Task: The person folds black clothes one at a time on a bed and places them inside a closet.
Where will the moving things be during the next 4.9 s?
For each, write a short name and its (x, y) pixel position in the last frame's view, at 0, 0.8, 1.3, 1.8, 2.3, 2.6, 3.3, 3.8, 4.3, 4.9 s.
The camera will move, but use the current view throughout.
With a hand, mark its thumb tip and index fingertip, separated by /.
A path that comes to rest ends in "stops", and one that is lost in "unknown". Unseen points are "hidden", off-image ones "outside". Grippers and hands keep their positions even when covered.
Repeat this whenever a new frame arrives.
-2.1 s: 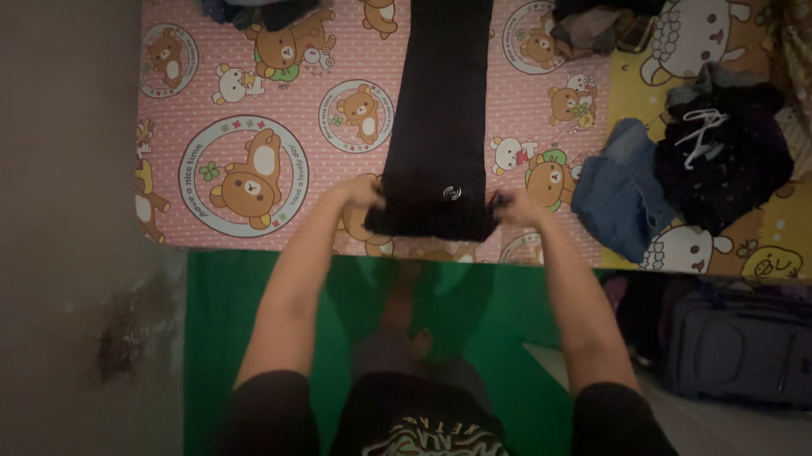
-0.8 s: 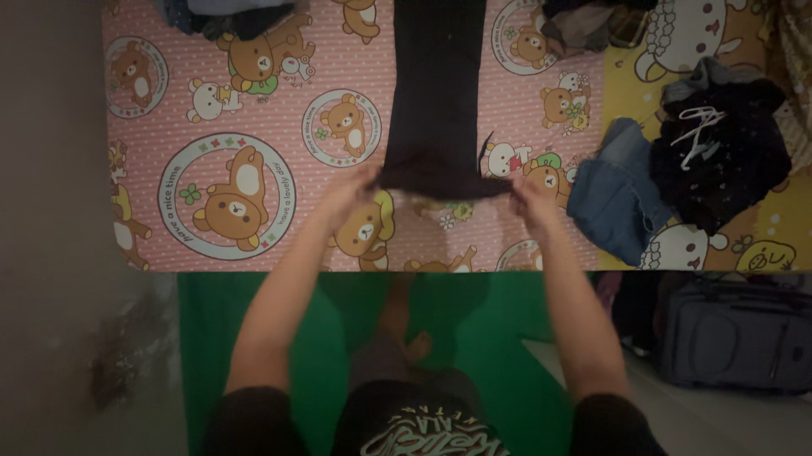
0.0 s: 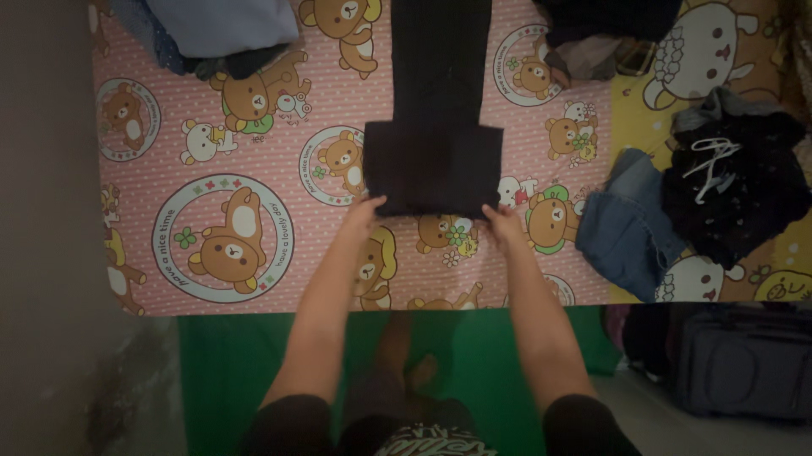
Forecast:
black pants: (435, 133) (441, 139) (443, 140) (447, 223) (448, 158) (442, 159) (513, 210) (511, 202) (497, 239) (547, 139)
left hand: (385, 197)/(383, 193) (364, 136)/(360, 124) (384, 185)/(381, 189) (378, 261)/(378, 249) (360, 147)/(360, 148) (405, 194)/(391, 187) (446, 257)/(444, 255) (483, 202)/(472, 183) (470, 217)/(478, 224) (493, 135)/(509, 137)
right hand: (484, 206)/(484, 204) (538, 145)/(536, 143) (490, 189)/(491, 187) (510, 258)/(524, 250) (520, 173)/(518, 171) (449, 201)/(441, 202) (556, 204)/(566, 198) (543, 195)/(544, 191) (531, 238)/(516, 243) (609, 165)/(582, 139)

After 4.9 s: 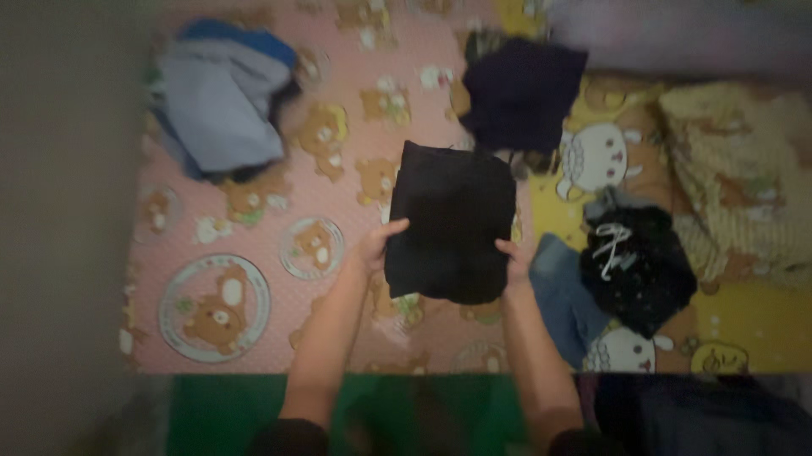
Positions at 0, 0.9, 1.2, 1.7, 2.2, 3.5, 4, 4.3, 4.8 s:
black pants: (450, 224) outside outside outside outside outside outside outside outside
left hand: (405, 223)/(424, 223) outside outside outside outside outside outside outside outside
right hand: (499, 243)/(484, 223) outside/(221, 434) outside outside outside outside outside outside outside

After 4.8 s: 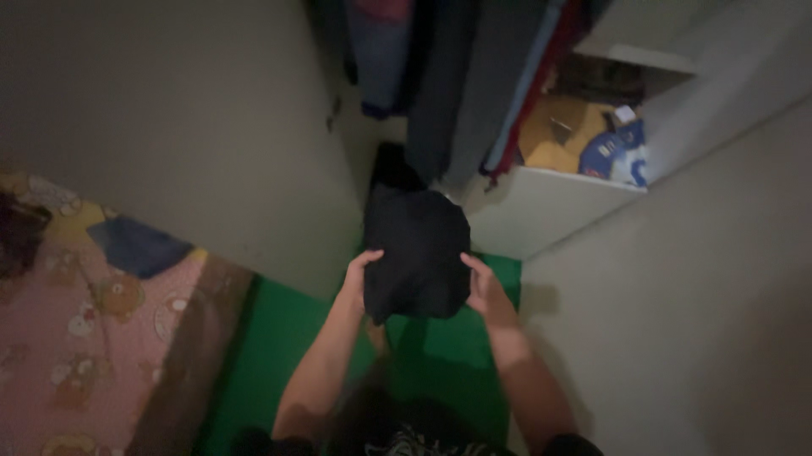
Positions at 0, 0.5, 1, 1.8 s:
black pants: (416, 253) (403, 199) (412, 203) (409, 187)
left hand: (380, 253)/(395, 257) (372, 188)/(390, 200) (384, 186)/(402, 196) (383, 174)/(392, 183)
right hand: (464, 256)/(446, 249) (443, 192)/(421, 194) (445, 198)/(429, 211) (442, 179)/(428, 177)

